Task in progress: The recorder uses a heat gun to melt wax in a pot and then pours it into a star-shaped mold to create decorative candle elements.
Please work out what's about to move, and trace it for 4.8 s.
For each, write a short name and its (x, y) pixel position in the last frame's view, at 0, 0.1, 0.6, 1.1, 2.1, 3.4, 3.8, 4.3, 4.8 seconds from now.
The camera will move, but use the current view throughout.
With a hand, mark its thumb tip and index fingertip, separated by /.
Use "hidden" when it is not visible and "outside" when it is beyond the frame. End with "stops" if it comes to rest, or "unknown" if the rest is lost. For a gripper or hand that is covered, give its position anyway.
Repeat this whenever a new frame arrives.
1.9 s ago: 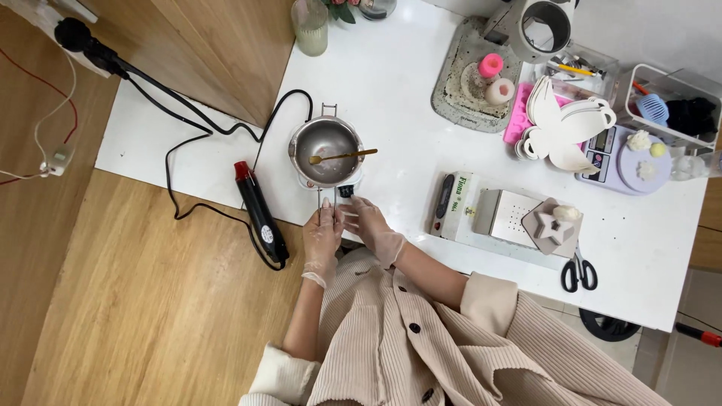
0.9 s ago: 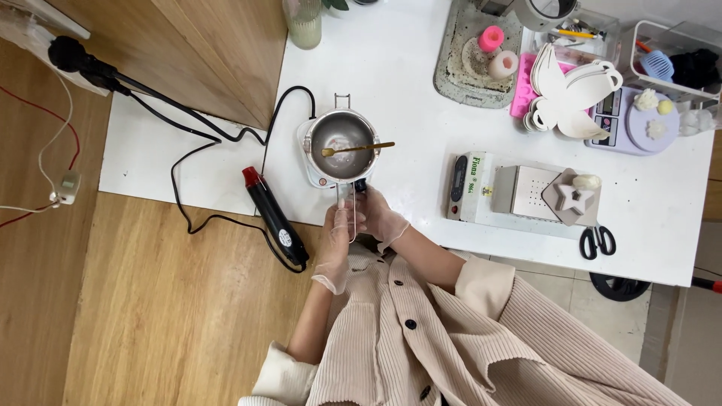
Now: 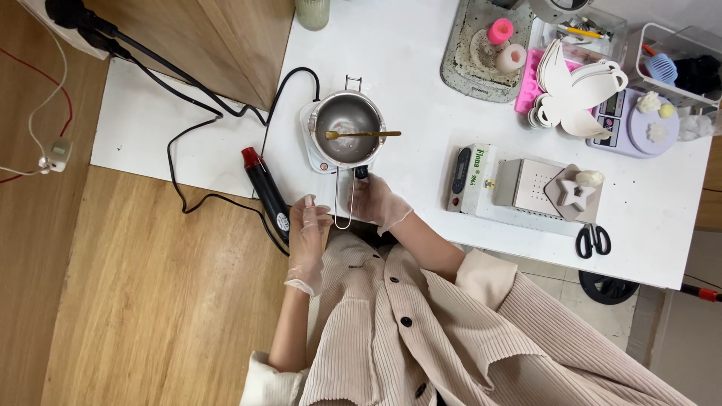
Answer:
black heat gun with red nozzle: (269, 194) (269, 194) (273, 196) (280, 196) (281, 262) (558, 139) (594, 174) (542, 153) (471, 140)
left hand: (308, 203)/(314, 199) (303, 207)/(308, 200) (288, 207)/(290, 202) (288, 209)/(263, 205) (290, 298)/(257, 249) (411, 220)/(372, 143) (414, 213)/(431, 169) (368, 300)/(383, 354) (415, 249)/(391, 252)
right hand: (356, 175)/(362, 180) (373, 170)/(357, 180) (363, 172)/(353, 178) (372, 171)/(364, 180) (329, 273)/(293, 289) (653, 127)/(613, 89) (718, 181)/(657, 137) (544, 130)/(586, 124) (542, 125)/(523, 130)

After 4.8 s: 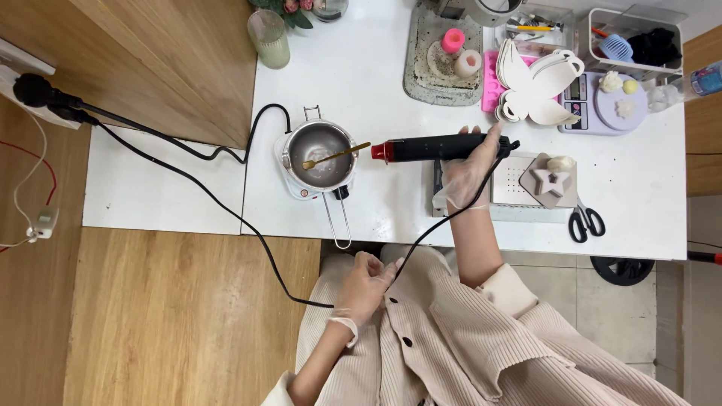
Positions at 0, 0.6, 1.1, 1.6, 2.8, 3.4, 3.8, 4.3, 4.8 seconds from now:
black heat gun with red nozzle: (440, 148) (434, 137) (436, 141) (426, 142) (418, 153) stops
left hand: (398, 265)/(377, 270) (370, 255)/(317, 248) (363, 252)/(326, 249) (353, 244)/(314, 230) (343, 239)/(324, 240) stops
right hand: (500, 124)/(485, 131) (493, 112)/(480, 122) (492, 106)/(481, 115) (479, 112)/(466, 120) (469, 124)/(457, 132) (467, 128)/(456, 137) stops

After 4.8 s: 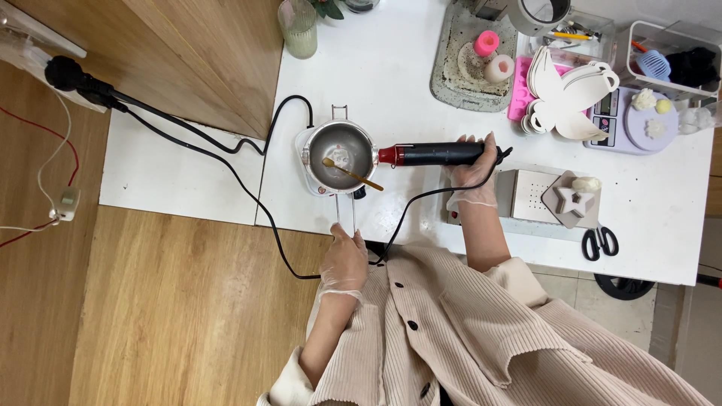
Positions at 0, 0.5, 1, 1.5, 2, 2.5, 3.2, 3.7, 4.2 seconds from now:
black heat gun with red nozzle: (438, 153) (438, 155) (438, 155) (438, 156) (439, 154) (446, 147) (449, 134) (448, 128) (441, 134)
right hand: (493, 133)/(480, 140) (492, 134)/(479, 141) (492, 135)/(479, 140) (492, 137)/(478, 142) (493, 137)/(479, 141) (502, 121)/(488, 128) (507, 99)/(493, 109) (502, 88)/(491, 99) (495, 92)/(481, 104)

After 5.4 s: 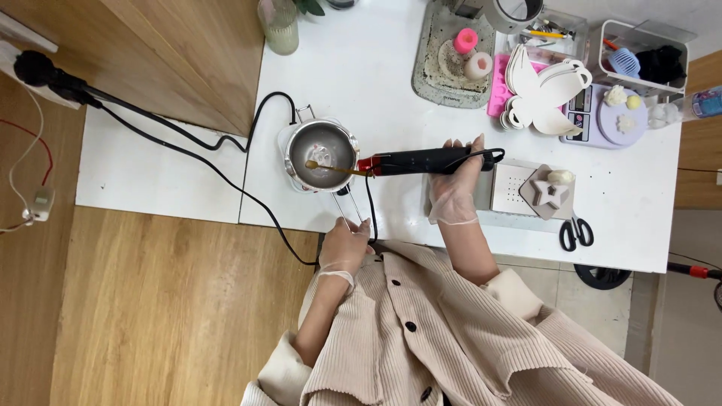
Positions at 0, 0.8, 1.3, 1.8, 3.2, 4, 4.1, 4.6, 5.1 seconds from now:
black heat gun with red nozzle: (425, 161) (409, 131) (408, 129) (411, 136) (390, 134) stops
left hand: (367, 221)/(357, 233) (369, 226)/(356, 236) (380, 249)/(323, 223) (380, 238)/(330, 205) (382, 259)/(392, 259) stops
right hand: (484, 137)/(467, 145) (434, 89)/(437, 92) (432, 84)/(437, 88) (440, 93)/(443, 102) (390, 103)/(401, 101) stops

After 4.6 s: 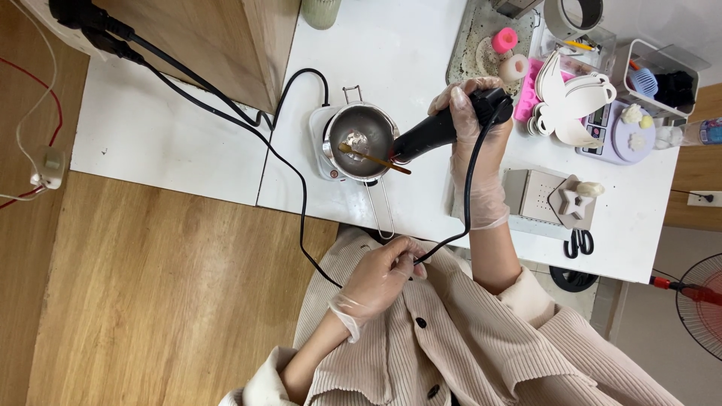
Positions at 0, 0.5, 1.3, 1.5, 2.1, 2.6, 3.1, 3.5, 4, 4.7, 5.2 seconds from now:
black heat gun with red nozzle: (448, 126) (450, 127) (452, 126) (455, 125) (489, 121) (478, 117) (449, 108) (428, 109) (424, 58) (327, 36) (318, 35)
left hand: (409, 256)/(420, 257) (410, 255)/(420, 257) (414, 254)/(422, 257) (413, 255)/(422, 256) (413, 255)/(420, 249) (392, 245)/(355, 215) (392, 231)/(390, 221) (384, 224)/(392, 229) (354, 215)/(336, 217) (305, 210)/(267, 181) (356, 226)/(321, 204)
right hand: (455, 93)/(466, 93) (457, 93)/(468, 91) (462, 93)/(472, 91) (468, 93)/(478, 89) (552, 93)/(536, 98) (520, 85)/(526, 76) (499, 81)/(488, 80) (476, 76)/(466, 79) (432, 11)/(435, 14) outside outside

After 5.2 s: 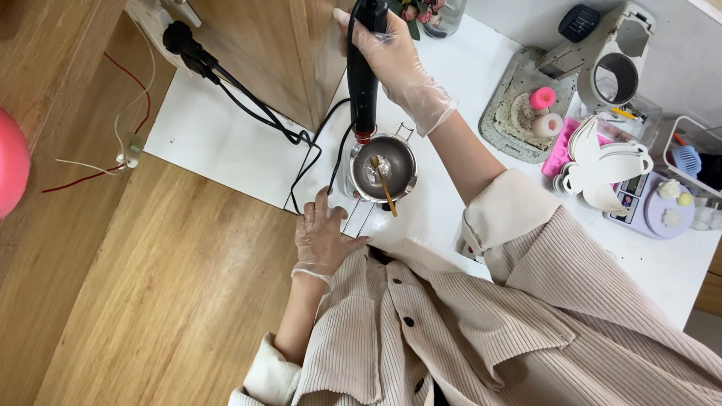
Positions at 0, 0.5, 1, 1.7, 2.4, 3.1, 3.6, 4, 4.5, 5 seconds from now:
black heat gun with red nozzle: (363, 68) (376, 68) (410, 69) (415, 73) (412, 70) (408, 66) (405, 69) (399, 71) (384, 76) (378, 77)
steel melting pot with wire handle: (382, 169) (385, 171) (389, 175) (394, 175) (396, 173) (398, 172) (400, 173) (402, 178) stops
left hand: (370, 241)/(342, 215) (349, 219)/(334, 208) (338, 201)/(330, 188) (338, 197)/(332, 183) (339, 194)/(333, 179) (339, 193)/(334, 178) (335, 186)/(339, 169) (337, 187)/(343, 169) stops
right hand: (340, 22)/(344, 33) (352, 19)/(358, 31) (405, 9)/(406, 13) (416, 3)/(416, 13) outside/(411, 16) outside/(402, 12) (403, 1)/(396, 18) (385, 8)/(380, 15) (363, 22)/(365, 28) (351, 35)/(355, 39)

